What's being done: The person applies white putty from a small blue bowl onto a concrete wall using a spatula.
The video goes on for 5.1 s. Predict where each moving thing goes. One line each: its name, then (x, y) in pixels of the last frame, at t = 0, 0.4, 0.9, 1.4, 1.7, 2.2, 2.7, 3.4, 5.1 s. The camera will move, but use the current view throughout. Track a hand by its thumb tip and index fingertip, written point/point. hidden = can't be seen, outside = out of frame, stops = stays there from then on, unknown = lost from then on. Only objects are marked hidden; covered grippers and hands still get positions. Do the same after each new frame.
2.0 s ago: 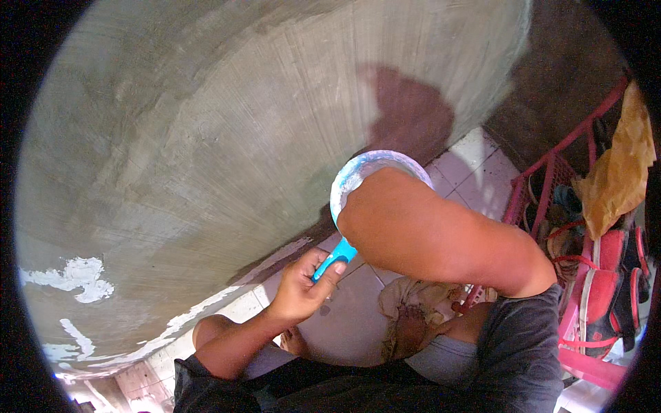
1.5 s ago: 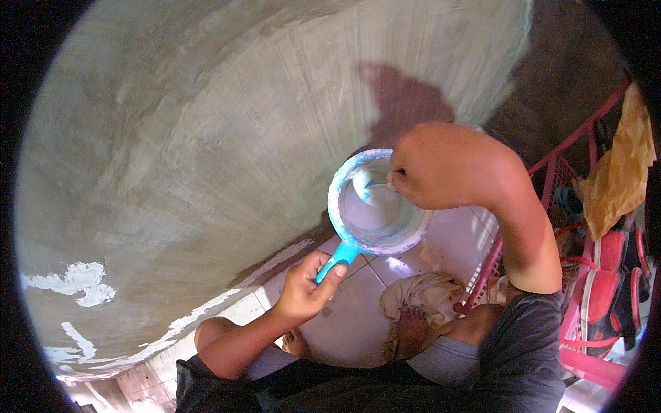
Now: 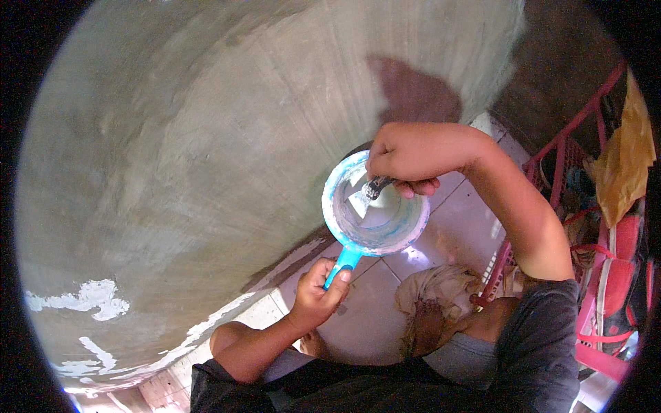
blue plastic bowl with handle: (375, 205) (376, 206) (380, 214) (380, 233) (384, 233) (385, 240) stops
metal putty spatula with black handle: (368, 194) (371, 192) (414, 161) (555, 7) outside outside outside outside outside
right hand: (379, 175)/(403, 192) (386, 171)/(414, 186) (453, 107)/(440, 126) (577, 45)/(564, 36) (556, 20)/(549, 13) (533, 6)/(535, 4) outside (536, 5)/(534, 0) outside

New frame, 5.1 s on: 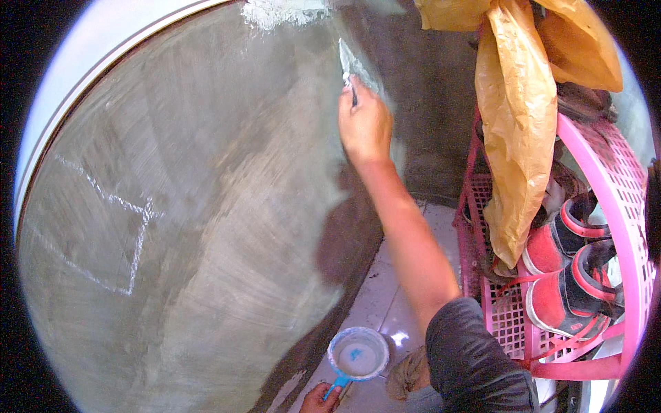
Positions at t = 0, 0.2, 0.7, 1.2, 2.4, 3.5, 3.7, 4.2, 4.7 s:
blue plastic bowl with handle: (358, 354) (357, 356) (349, 355) (358, 365) (351, 362) (346, 350) (338, 346) (330, 347) (323, 337)
metal putty spatula with black handle: (347, 74) (364, 72) (369, 80) (362, 69) (381, 84) (386, 81) (362, 275) (311, 345) (312, 365)
left hand: (339, 393)/(334, 388) (338, 392)/(332, 385) (328, 391)/(326, 388) (334, 401)/(329, 392) (327, 398)/(323, 387) (327, 397)/(322, 398) (324, 397)/(318, 396) (323, 397)/(317, 396) (320, 393)/(315, 394)
right hand: (352, 89)/(358, 81) (368, 92)/(373, 83) (373, 92)/(376, 87) (366, 82)/(371, 76) (385, 92)/(389, 88) (432, 116)/(420, 87) (414, 264)/(395, 237) (336, 353)/(337, 347) (340, 375)/(340, 371)

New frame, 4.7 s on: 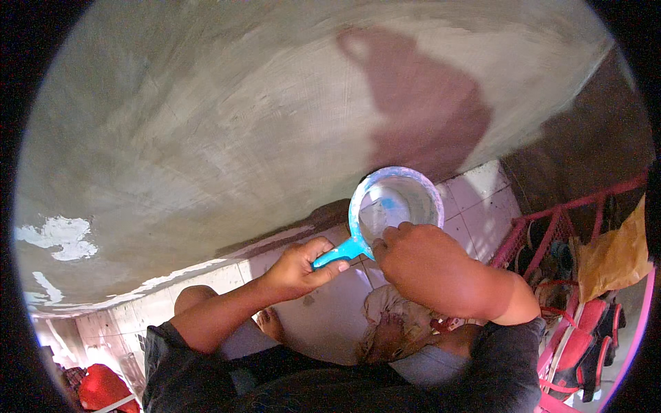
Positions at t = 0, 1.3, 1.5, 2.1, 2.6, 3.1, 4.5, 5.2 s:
blue plastic bowl with handle: (395, 212) (392, 221) (391, 221) (390, 222) (388, 219) (386, 219) stops
metal putty spatula with black handle: (372, 233) (402, 241) (401, 220) (397, 211) (405, 208) (403, 210) (389, 217) (392, 212)
left hand: (343, 268)/(331, 265) (332, 267)/(319, 258) (331, 266)/(316, 258) (337, 268)/(323, 260) (336, 268)/(324, 263) (336, 269)/(325, 263) stops
right hand: (396, 267)/(396, 262) (425, 264)/(422, 251) (421, 247)/(418, 226) (408, 221)/(412, 214) (426, 200)/(427, 205) (422, 201)/(425, 204) (401, 217)/(409, 219) (407, 203)/(412, 218)

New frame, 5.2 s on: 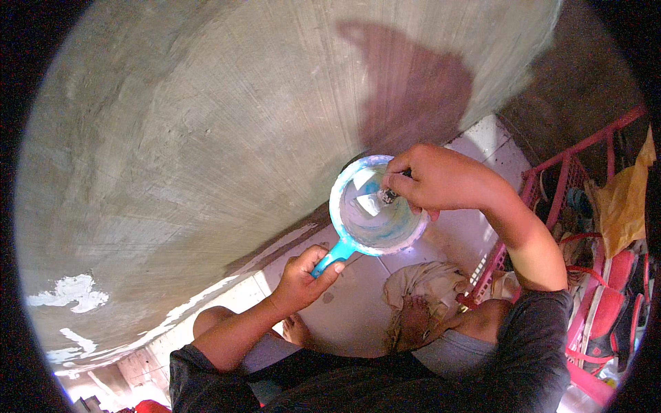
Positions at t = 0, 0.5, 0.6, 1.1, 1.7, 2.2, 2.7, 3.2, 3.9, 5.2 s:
blue plastic bowl with handle: (378, 206) (376, 207) (372, 210) (368, 221) (372, 221) (376, 224) (378, 231) (376, 231) (379, 236) (383, 236)
metal putty spatula with black handle: (380, 197) (408, 172) (423, 170) (599, 62) hidden hidden hidden hidden hidden hidden
left hand: (341, 267)/(329, 268) (339, 265)/(326, 266) (335, 264)/(323, 264) (328, 261)/(322, 257) (332, 258)/(327, 253) (337, 262)/(330, 255) (334, 267)/(331, 253) (333, 268)/(329, 252) (334, 270)/(331, 255) (339, 272)/(334, 263)
right hand: (393, 184)/(404, 199) (435, 148)/(426, 158) (453, 140)/(441, 150) (615, 94)/(605, 80) unknown

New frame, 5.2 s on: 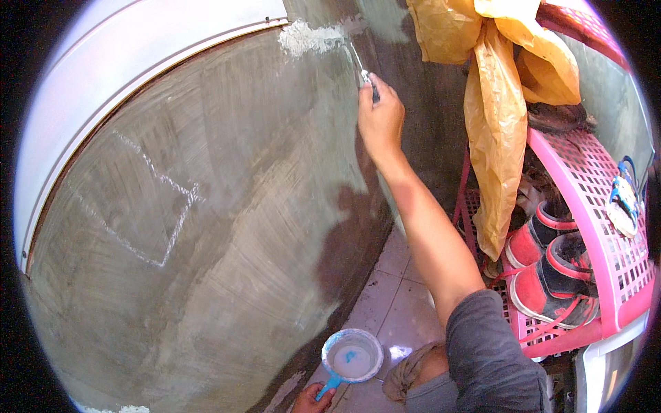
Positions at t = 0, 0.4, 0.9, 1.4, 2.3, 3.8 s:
blue plastic bowl with handle: (352, 356) (352, 356) (351, 356) (349, 355) (347, 352) (331, 360)
metal putty spatula with black handle: (362, 70) (362, 64) (363, 74) (358, 86) (348, 142) (324, 363)
left hand: (331, 393)/(327, 389) (330, 394)/(326, 391) (330, 393)/(325, 387) (331, 392)/(325, 385) (330, 395)/(324, 398) (311, 405)/(299, 403)
right hand: (365, 85)/(371, 77) (366, 80)/(370, 72) (368, 86)/(371, 80) (364, 101)/(368, 93) (402, 142)/(386, 139) (357, 385)/(351, 380)

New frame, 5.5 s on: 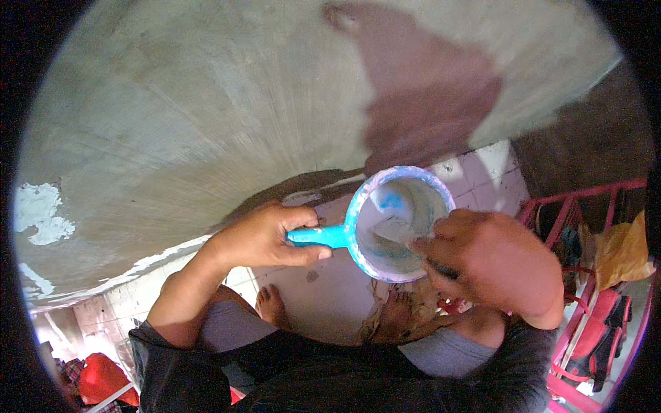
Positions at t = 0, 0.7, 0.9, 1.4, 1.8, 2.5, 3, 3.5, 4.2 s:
blue plastic bowl with handle: (399, 224) (385, 233) (380, 239) (389, 236) (395, 239) (388, 243) (384, 244) (385, 245) (388, 248)
metal putty spatula with black handle: (407, 239) (551, 127) (631, 121) hidden hidden hidden hidden hidden hidden
left hand: (323, 262)/(308, 244) (315, 262)/(305, 248) (316, 258)/(308, 247) (329, 251)/(330, 226) (337, 256)/(336, 235) (328, 253)/(335, 236) (322, 254)/(333, 237) (321, 255)/(335, 237) (329, 261)/(338, 238)
right hand: (442, 270)/(434, 247) (590, 136)/(573, 130) (637, 168)/(633, 146) unknown

